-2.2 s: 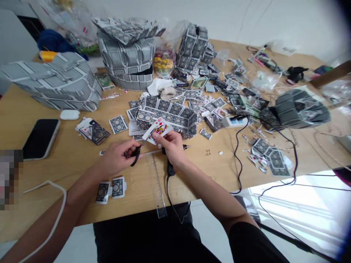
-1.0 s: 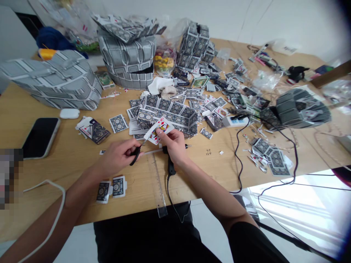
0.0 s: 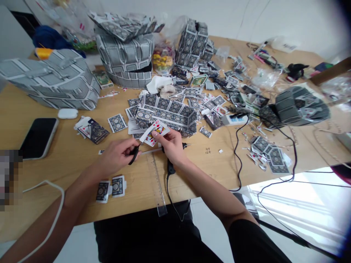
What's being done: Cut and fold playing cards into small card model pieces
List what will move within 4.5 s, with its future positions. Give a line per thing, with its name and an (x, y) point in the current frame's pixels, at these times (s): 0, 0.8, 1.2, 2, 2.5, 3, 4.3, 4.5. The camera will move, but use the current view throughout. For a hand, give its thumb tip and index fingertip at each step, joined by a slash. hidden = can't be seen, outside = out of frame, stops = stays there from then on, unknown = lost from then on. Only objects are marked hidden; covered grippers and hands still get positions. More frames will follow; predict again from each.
black-handled scissors: (135, 150) (136, 150) (136, 150) (135, 151) (136, 151) (136, 151) (136, 149) (132, 144)
left hand: (139, 152)/(135, 154) (138, 152)/(136, 152) (139, 152)/(136, 151) (139, 152)/(136, 152) (139, 152)/(136, 153) (140, 151)/(135, 154) (140, 151)/(136, 150) (137, 147)/(135, 140)
right hand: (152, 133)/(151, 134) (151, 133)/(150, 135) (151, 134)/(150, 137) (151, 134)/(150, 137) (150, 134)/(150, 137) (150, 134)/(150, 138) (151, 133)/(151, 137) (159, 127)/(158, 128)

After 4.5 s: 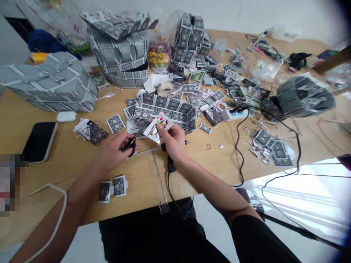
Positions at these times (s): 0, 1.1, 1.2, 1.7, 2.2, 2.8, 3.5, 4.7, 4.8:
black-handled scissors: (131, 144) (124, 144) (123, 144) (121, 142) (122, 142) (123, 142) (115, 138) (122, 139) (124, 139)
queen playing card: (159, 129) (146, 152) (146, 152) (146, 152) (147, 152) (147, 152) (150, 143) stops
narrow white card strip: hidden (136, 155) (136, 155) (136, 155) (136, 155) (136, 155) (129, 144) (136, 145) (136, 145)
left hand: (137, 146)/(134, 139) (139, 148)/(129, 142) (139, 148)/(129, 143) (139, 149)/(129, 142) (139, 149)/(129, 143) (139, 150)/(129, 141) (130, 139)/(121, 133) (131, 138)/(127, 137) (130, 139)/(127, 137)
right hand: (157, 125)/(156, 127) (139, 145)/(146, 151) (139, 145)/(146, 151) (140, 145)/(146, 151) (140, 145)/(144, 150) (140, 145)/(146, 150) (146, 135)/(150, 141) (143, 137)/(146, 138) (144, 137)/(146, 138)

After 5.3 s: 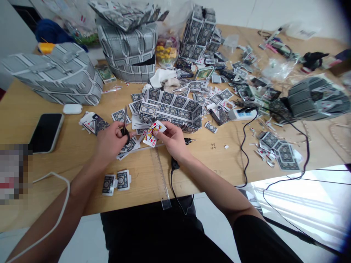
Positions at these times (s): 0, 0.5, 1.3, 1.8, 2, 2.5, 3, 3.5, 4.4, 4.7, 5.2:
queen playing card: (154, 134) (153, 133) (150, 133) (169, 160) (170, 184) (169, 185) (171, 180) (164, 175) (152, 183) (150, 196) (155, 186)
eight of diamonds playing card: (128, 147) (128, 147) (128, 147) (128, 147) (128, 147) (122, 148) (109, 142) (141, 179) (146, 185) (150, 202) (152, 186)
left hand: (131, 133)/(127, 128) (130, 131)/(124, 125) (130, 140)/(128, 141) (129, 147)/(122, 143) (127, 147)/(121, 144) (124, 146)/(117, 142) (117, 141)/(116, 140) (141, 176)/(134, 169) (149, 183)/(146, 182) (143, 192)/(148, 198) (132, 185)/(133, 174)
right hand: (152, 132)/(154, 129) (152, 132)/(155, 118) (153, 131)/(150, 124) (171, 163)/(171, 150) (175, 186)/(172, 176) (171, 188)/(171, 175) (172, 183)/(175, 168) (160, 178)/(165, 167) (156, 188)/(154, 184) (172, 176)/(159, 178) (159, 187)/(162, 170)

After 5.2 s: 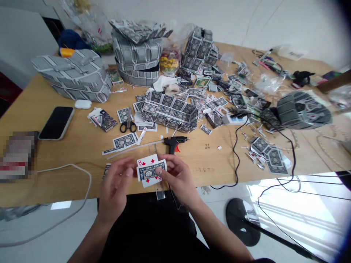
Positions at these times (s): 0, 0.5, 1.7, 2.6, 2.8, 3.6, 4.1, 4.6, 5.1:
left hand: (132, 168)/(134, 161) (146, 172)/(145, 173) (147, 173)/(145, 177) (147, 174)/(145, 177) (147, 174)/(145, 177) (151, 176)/(145, 174) (148, 173)/(145, 175) (150, 175)/(145, 173) (148, 174)/(144, 173)
right hand: (156, 171)/(159, 159) (156, 172)/(158, 165) (156, 174)/(160, 174) (156, 174)/(160, 173) (156, 174)/(158, 171) (157, 172)/(158, 170) (158, 172)/(159, 170) (157, 173)/(159, 169) (156, 173)/(158, 168)

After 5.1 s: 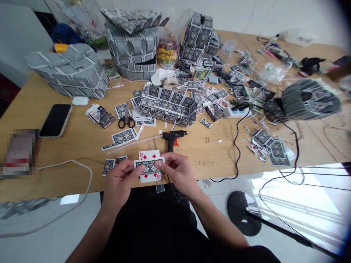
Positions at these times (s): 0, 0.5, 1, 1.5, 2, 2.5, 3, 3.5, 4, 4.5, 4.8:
eight of diamonds playing card: (150, 166) (150, 167) (150, 168) (148, 170) (149, 170) (149, 171) (150, 170) (150, 170) stops

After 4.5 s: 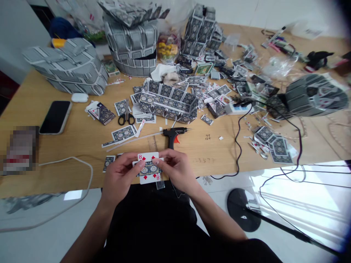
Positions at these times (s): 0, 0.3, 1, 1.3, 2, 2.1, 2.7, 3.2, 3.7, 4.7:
queen playing card: (148, 168) (148, 169) (147, 171) (147, 171) (133, 165) (128, 172) (129, 151) (137, 152) stops
eight of diamonds playing card: (149, 167) (150, 170) (150, 174) (150, 176) (151, 161) (151, 162) (150, 163) (151, 163) (149, 167) (149, 172)
left hand: (145, 162)/(143, 158) (144, 162)/(142, 158) (143, 163)/(143, 162) (144, 164)/(145, 164) (120, 161)/(127, 168) (118, 162)/(124, 173) (139, 165)/(135, 148) (149, 165)/(147, 150) (150, 164)/(151, 161) (146, 165)/(146, 164)
right hand: (151, 161)/(154, 160) (152, 162)/(153, 158) (152, 163)/(153, 160) (151, 160)/(156, 163) (157, 156)/(156, 154) (156, 157)/(156, 154) (158, 160)/(159, 157) (159, 160)/(161, 157) (153, 168)/(155, 163) (150, 165)/(150, 162)

